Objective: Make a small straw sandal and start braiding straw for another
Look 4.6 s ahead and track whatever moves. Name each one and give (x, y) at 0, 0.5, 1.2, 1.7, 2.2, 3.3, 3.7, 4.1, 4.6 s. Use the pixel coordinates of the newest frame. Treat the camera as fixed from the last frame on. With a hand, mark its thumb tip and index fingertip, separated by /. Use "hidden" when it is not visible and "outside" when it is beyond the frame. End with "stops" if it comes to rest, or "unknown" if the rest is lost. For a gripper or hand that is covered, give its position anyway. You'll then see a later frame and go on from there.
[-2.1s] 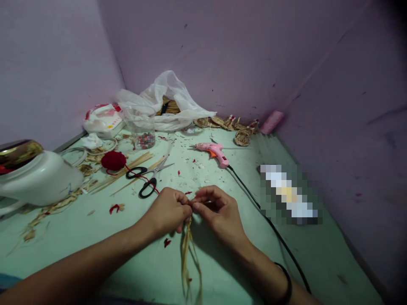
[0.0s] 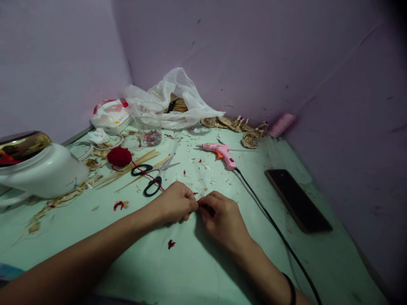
straw strip bundle: (198, 209) (206, 227) (201, 221) (197, 220) (198, 220) (195, 238) (199, 225) (196, 234) (218, 232)
left hand: (194, 209)/(194, 214) (196, 202)/(203, 205) (196, 203)/(203, 205) (186, 195)/(182, 202) (208, 190)/(218, 185) (193, 213)/(194, 219) (195, 203)/(202, 207) (193, 210)/(195, 216) (195, 202)/(203, 203)
right hand: (202, 208)/(194, 208) (203, 207)/(202, 208) (203, 207)/(206, 209) (196, 201)/(202, 202) (197, 202)/(205, 209) (197, 210)/(207, 206) (198, 208)/(207, 206) (198, 210)/(207, 207) (202, 209)/(206, 211)

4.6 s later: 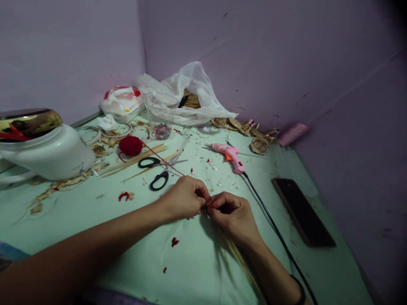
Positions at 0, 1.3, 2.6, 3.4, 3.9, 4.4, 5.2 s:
straw strip bundle: (224, 236) (220, 225) (227, 221) (219, 221) (243, 206) stops
black-handled scissors: (163, 166) (163, 166) (163, 166) (163, 166) (169, 167) (161, 169) (202, 189)
left hand: (202, 202)/(210, 204) (197, 206)/(198, 211) (205, 194)/(196, 205) (203, 175)/(203, 181) (158, 179)/(168, 168) (154, 178)/(156, 176) (211, 206)/(206, 185)
right hand: (209, 210)/(214, 212) (213, 202)/(215, 207) (221, 196)/(226, 202) (213, 196)/(208, 195) (256, 184)/(249, 181) (258, 181)/(253, 180) (250, 183)/(243, 180)

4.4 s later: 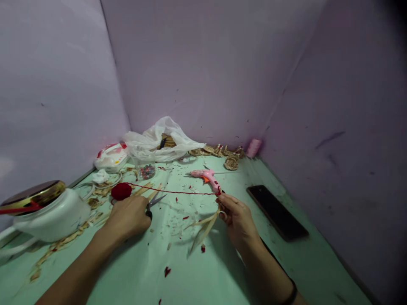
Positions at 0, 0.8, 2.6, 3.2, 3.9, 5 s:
straw strip bundle: (214, 218) (216, 218) (218, 239) (217, 239) (217, 237) (212, 231)
black-handled scissors: (150, 206) (178, 214) (185, 224) (186, 224) (160, 204) (105, 160)
left hand: (145, 215)/(147, 214) (184, 224)/(184, 209) (172, 236)/(192, 221) (171, 237)/(193, 229) (155, 211)/(156, 208) (113, 173)/(112, 170)
right hand: (219, 196)/(219, 196) (215, 199)/(214, 198) (206, 219)/(202, 221) (204, 220)/(202, 224) (204, 210)/(206, 217) (199, 211)/(204, 219)

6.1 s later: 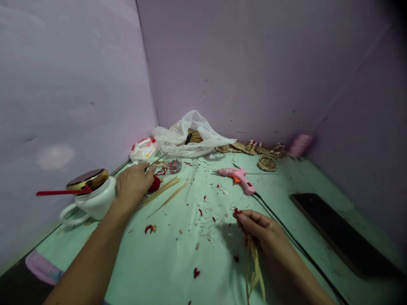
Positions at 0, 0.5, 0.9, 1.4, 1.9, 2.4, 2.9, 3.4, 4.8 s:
straw strip bundle: (250, 241) (256, 239) (249, 239) (231, 247) (217, 231) (223, 230) (232, 218) (226, 213) (227, 219)
black-handled scissors: (151, 165) (143, 164) (144, 173) (146, 185) stops
ball of red yarn: (154, 184) (150, 176) (147, 170) stops
left hand: (154, 168)/(148, 167) (151, 174)/(147, 164) (154, 180)/(149, 182) (227, 210)/(220, 218) (218, 201)/(211, 211) (216, 199)/(212, 206) (219, 220)/(225, 227) (219, 218)/(220, 223) (226, 224)/(222, 232)
right hand: (235, 214)/(236, 220) (240, 210)/(240, 213) (235, 213)/(235, 212) (219, 227)/(220, 230) (225, 218)/(215, 229) (219, 231)/(218, 233) (237, 219)/(236, 207) (231, 222)/(228, 222) (231, 226)/(227, 229)

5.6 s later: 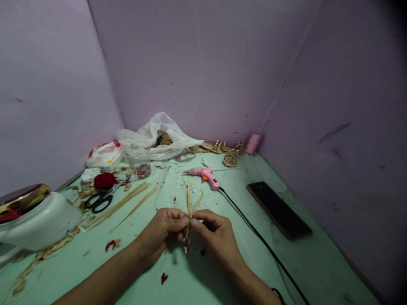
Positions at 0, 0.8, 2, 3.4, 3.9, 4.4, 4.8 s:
left hand: (194, 220)/(187, 230) (187, 217)/(185, 224) (184, 224)/(188, 224) (185, 228)/(187, 233) (185, 221)/(188, 225) (184, 226)/(188, 231) (184, 225)/(188, 224)
right hand: (191, 220)/(189, 220) (190, 220)/(193, 224) (192, 223)/(192, 226) (194, 229)/(190, 231) (196, 224)/(195, 228) stops

